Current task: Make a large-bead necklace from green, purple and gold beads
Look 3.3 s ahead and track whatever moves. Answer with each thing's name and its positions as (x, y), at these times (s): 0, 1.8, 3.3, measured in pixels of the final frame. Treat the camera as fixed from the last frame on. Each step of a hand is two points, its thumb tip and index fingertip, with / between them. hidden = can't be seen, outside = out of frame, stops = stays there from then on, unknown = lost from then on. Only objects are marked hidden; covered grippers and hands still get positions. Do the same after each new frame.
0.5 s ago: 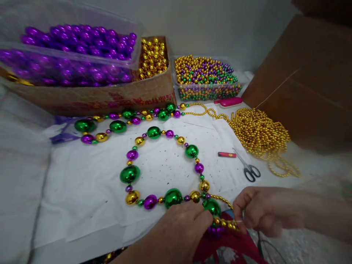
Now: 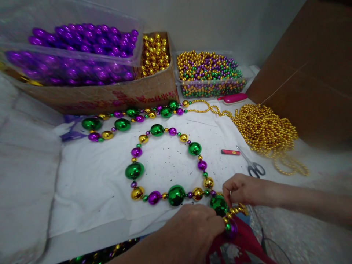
green, purple and gold large-bead necklace: (177, 194) (168, 197) (169, 192)
left hand: (213, 234)/(217, 240) (206, 235)/(211, 236) (202, 212)/(213, 200)
right hand: (236, 202)/(230, 207) (223, 198)/(228, 212) (212, 180)/(218, 192)

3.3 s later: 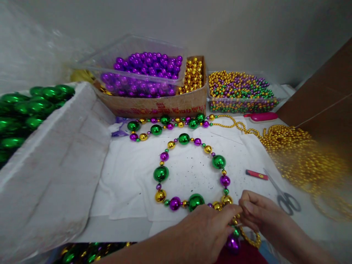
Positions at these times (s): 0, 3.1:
green, purple and gold large-bead necklace: (197, 201) (230, 185)
left hand: (232, 232)/(243, 223) (347, 238)/(343, 231)
right hand: (243, 200)/(249, 216) outside

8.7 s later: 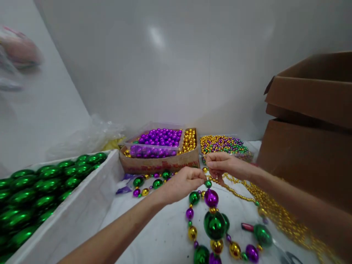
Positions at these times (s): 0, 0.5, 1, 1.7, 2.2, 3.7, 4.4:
green, purple and gold large-bead necklace: (217, 229) (226, 243) (222, 245) (224, 243) (228, 230) (228, 232) (226, 234)
left hand: (207, 185)/(206, 190) (215, 231)/(216, 231) (222, 259)/(225, 260) outside (229, 205)/(224, 210) outside outside
right hand: (207, 167)/(213, 171) (231, 207)/(236, 220) (239, 234)/(244, 251) (233, 247)/(239, 263) (233, 187)/(235, 197) (221, 246)/(222, 253) (217, 247)/(218, 258)

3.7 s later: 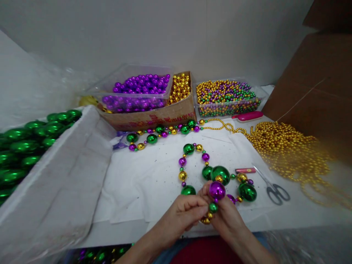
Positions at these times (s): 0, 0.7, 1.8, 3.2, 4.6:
green, purple and gold large-bead necklace: (216, 180) (214, 181) (189, 178) (182, 159) (222, 155)
left hand: (207, 208)/(203, 219) (205, 213)/(199, 213) (144, 154)/(145, 161) (129, 165)/(130, 170) (190, 202)/(192, 209)
right hand: (208, 191)/(208, 196) (204, 192)/(204, 200) (191, 170)/(187, 166) (225, 163)/(223, 162) (192, 192)/(193, 198)

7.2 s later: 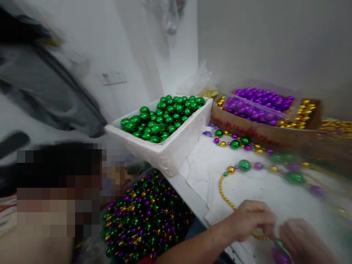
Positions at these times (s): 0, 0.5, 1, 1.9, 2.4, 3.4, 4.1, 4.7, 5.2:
green, purple and gold large-bead necklace: (294, 178) outside outside outside outside outside outside outside outside
left hand: (275, 218)/(271, 223) (278, 212)/(270, 222) (273, 211)/(267, 220) (295, 232)/(285, 231) (287, 222)/(280, 227) (288, 226)/(285, 229) (287, 227)/(285, 231) (288, 238)/(291, 231) (292, 236)/(289, 240)

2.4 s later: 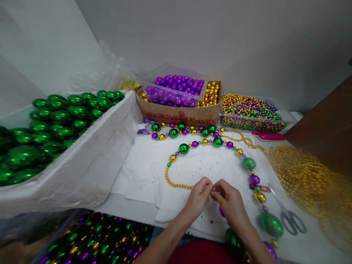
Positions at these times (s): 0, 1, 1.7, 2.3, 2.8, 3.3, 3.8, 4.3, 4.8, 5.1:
left hand: (214, 184)/(212, 191) (217, 186)/(216, 189) (217, 187)/(217, 191) (217, 196)/(218, 189) (219, 192)/(218, 196) (219, 188)/(217, 192) (218, 189)/(217, 188) (219, 198)/(219, 192) (221, 198)/(222, 196) (223, 202)/(225, 194)
right hand: (213, 193)/(213, 193) (228, 191)/(227, 188) (218, 193)/(214, 197) (221, 195)/(224, 199) (223, 194)/(226, 199) (223, 202)/(218, 201) (220, 200)/(216, 201) (224, 199)/(224, 204) stops

